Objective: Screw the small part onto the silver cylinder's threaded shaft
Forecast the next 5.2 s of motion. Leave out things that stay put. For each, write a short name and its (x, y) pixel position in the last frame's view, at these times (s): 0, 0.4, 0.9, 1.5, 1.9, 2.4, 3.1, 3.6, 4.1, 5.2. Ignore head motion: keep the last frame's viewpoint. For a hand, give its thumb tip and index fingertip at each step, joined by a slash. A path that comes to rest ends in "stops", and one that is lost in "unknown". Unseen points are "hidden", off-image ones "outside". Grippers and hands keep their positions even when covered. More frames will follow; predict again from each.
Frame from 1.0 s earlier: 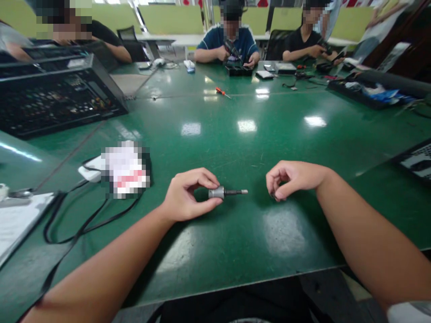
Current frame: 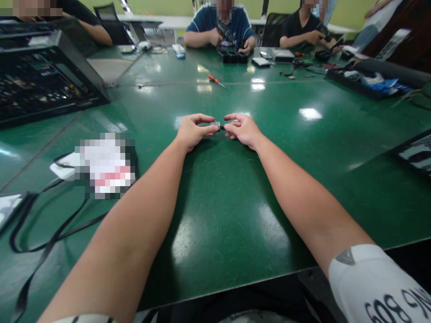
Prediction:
silver cylinder with threaded shaft: (216, 127) (222, 128) (230, 205) (228, 203) (229, 211) (226, 210) (202, 138) (216, 126) (218, 127) (232, 201)
small dark coil spring: (226, 127) (229, 128) (242, 207) (239, 201) (241, 209) (257, 211) (256, 127) (235, 124) (231, 127) (245, 199)
left hand: (221, 130)/(214, 123) (224, 136)/(218, 125) (230, 216)/(223, 206) (229, 213)/(224, 207) (231, 223)/(227, 215) (227, 221)/(223, 214) (207, 140)/(198, 136) (218, 125)/(213, 121) (221, 128)/(215, 123) (236, 213)/(231, 205)
right hand: (225, 127)/(223, 121) (224, 127)/(224, 122) (246, 162)/(242, 177) (236, 202)/(236, 207) (241, 214)/(240, 215) (256, 217)/(257, 216) (252, 128)/(257, 128) (234, 124)/(236, 120) (230, 126)/(232, 123) (244, 197)/(249, 206)

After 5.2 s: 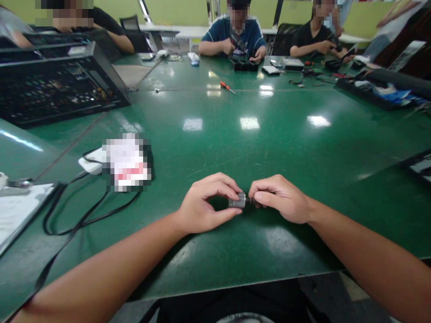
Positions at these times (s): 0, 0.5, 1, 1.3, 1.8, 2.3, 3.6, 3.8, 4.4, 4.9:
silver cylinder with threaded shaft: (239, 201) (239, 201) (233, 201) (229, 217) (211, 127) (218, 124) (228, 125) (231, 131) (231, 212) (229, 218)
small dark coil spring: (252, 200) (252, 199) (259, 198) (275, 210) (257, 126) (239, 124) (236, 127) (240, 132) (244, 213) (242, 215)
left hand: (243, 212)/(239, 204) (242, 215)/(240, 200) (237, 211)/(232, 198) (230, 229)/(230, 216) (217, 133)/(212, 126) (223, 130)/(220, 121) (233, 133)/(230, 123) (236, 138)/(233, 128) (233, 225)/(229, 212) (232, 227)/(230, 217)
right hand: (251, 198)/(255, 207) (247, 207)/(248, 207) (255, 206)/(258, 203) (280, 224)/(276, 217) (253, 128)/(257, 126) (238, 123)/(241, 120) (231, 125)/(232, 123) (237, 123)/(238, 121) (247, 223)/(242, 209) (239, 221)/(241, 216)

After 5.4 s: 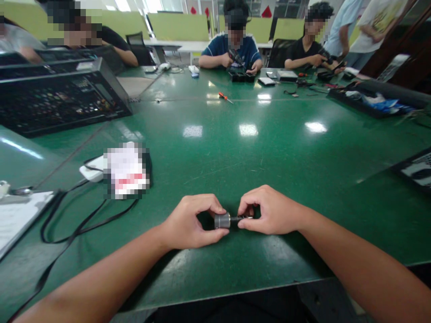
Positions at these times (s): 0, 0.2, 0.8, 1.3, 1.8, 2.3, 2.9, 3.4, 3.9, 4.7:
silver cylinder with threaded shaft: (224, 221) (220, 219) (208, 142) (212, 138) (220, 140) (222, 150) (228, 231) (228, 232) (208, 155) (219, 145)
small dark coil spring: (244, 218) (249, 217) (249, 142) (235, 136) (229, 140) (232, 150) (243, 228) (257, 229) (258, 148) (235, 145)
left hand: (226, 231)/(224, 220) (223, 229)/(220, 217) (215, 147)/(209, 139) (217, 142)/(213, 134) (226, 146)/(222, 138) (229, 157)/(222, 148) (232, 240)/(231, 234) (232, 242)/(231, 237) (213, 161)/(209, 152) (221, 150)/(219, 141)
right hand: (241, 226)/(243, 223) (247, 226)/(249, 221) (246, 144)/(248, 142) (233, 137)/(235, 134) (224, 142)/(225, 139) (239, 133)/(239, 135) (247, 245)/(243, 228) (262, 244)/(259, 232) (255, 146)/(256, 151) (233, 147)/(232, 142)

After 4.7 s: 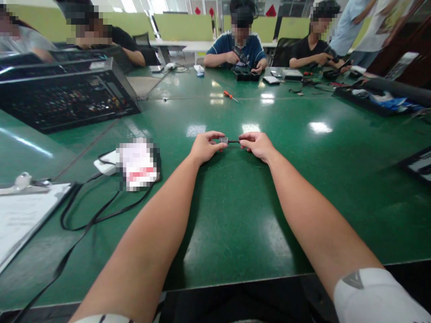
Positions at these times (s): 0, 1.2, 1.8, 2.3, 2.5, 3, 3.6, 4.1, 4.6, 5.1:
silver cylinder with threaded shaft: (225, 141) (237, 199) (239, 199) (232, 202) (219, 175) (216, 132) (222, 133) (230, 138) (234, 207) (230, 206)
small dark coil spring: (240, 142) (249, 200) (250, 198) (270, 208) (266, 182) (248, 129) (237, 134) (239, 138) (246, 208) (242, 205)
left hand: (227, 146)/(225, 137) (240, 210)/(236, 198) (241, 212)/(237, 198) (234, 215)/(229, 203) (223, 181)/(219, 172) (218, 131)/(215, 125) (226, 135)/(223, 127) (235, 143)/(228, 135) (239, 220)/(230, 205) (232, 215)/(226, 207)
right hand: (239, 143)/(238, 139) (245, 192)/(244, 190) (246, 205)/(250, 201) (278, 221)/(269, 210) (268, 184)/(263, 181) (245, 130)/(246, 128) (235, 136)/(237, 134) (249, 120)/(242, 135) (249, 165)/(244, 180) (238, 207)/(241, 208)

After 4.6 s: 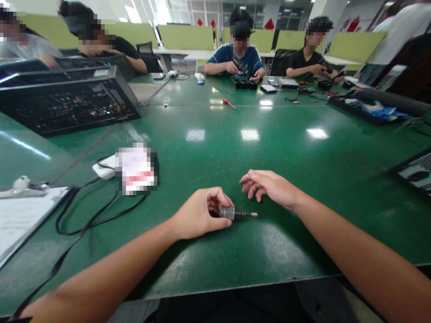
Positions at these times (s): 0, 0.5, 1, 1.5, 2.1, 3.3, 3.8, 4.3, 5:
silver cylinder with threaded shaft: (230, 213) (226, 212) (224, 218) (203, 159) (220, 132) (225, 139) (233, 219) (233, 222) (231, 236)
small dark coil spring: (241, 214) (237, 210) (250, 218) (261, 156) (237, 133) (233, 139) (244, 217) (247, 218) (252, 237)
left hand: (234, 226)/(225, 211) (227, 221)/(221, 213) (226, 228)/(222, 219) (207, 161)/(200, 156) (222, 135)/(218, 128) (227, 143)/(222, 138) (236, 231)/(225, 218) (235, 237)/(226, 223) (229, 250)/(225, 242)
right hand: (245, 172)/(240, 186) (234, 212)/(237, 213) (248, 227)/(250, 221) (260, 157)/(260, 157) (237, 132)/(238, 131) (244, 126)/(241, 131) (247, 215)/(239, 201) (242, 229)/(242, 225) (255, 249)/(255, 244)

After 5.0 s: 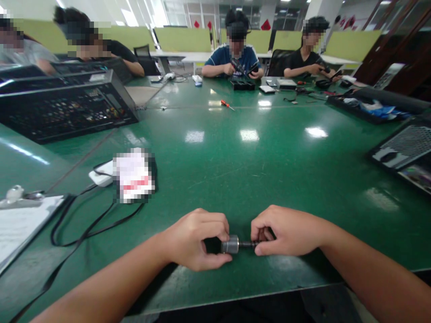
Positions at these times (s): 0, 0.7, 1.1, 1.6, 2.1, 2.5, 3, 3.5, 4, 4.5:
silver cylinder with threaded shaft: (232, 244) (211, 135) (227, 138) (226, 139) (236, 145) (232, 179) (230, 229) (232, 230) (231, 238) (201, 180)
small dark coil spring: (255, 244) (257, 134) (240, 138) (242, 140) (243, 142) (242, 178) (251, 225) (246, 227) (254, 236) (268, 186)
left hand: (230, 259)/(227, 251) (215, 136)/(208, 132) (227, 141)/(223, 135) (228, 141)/(224, 135) (237, 150)/(233, 140) (233, 190)/(227, 178) (231, 240)/(224, 228) (232, 247)/(227, 231) (229, 251)/(227, 242) (203, 187)/(196, 177)
right hand: (258, 257)/(257, 251) (253, 133)/(254, 136) (239, 139)/(239, 137) (243, 139)/(243, 136) (237, 137)/(241, 139) (256, 148)/(258, 152) (246, 242)/(242, 232) (243, 238)/(243, 232) (250, 248)/(253, 242) (270, 189)/(268, 182)

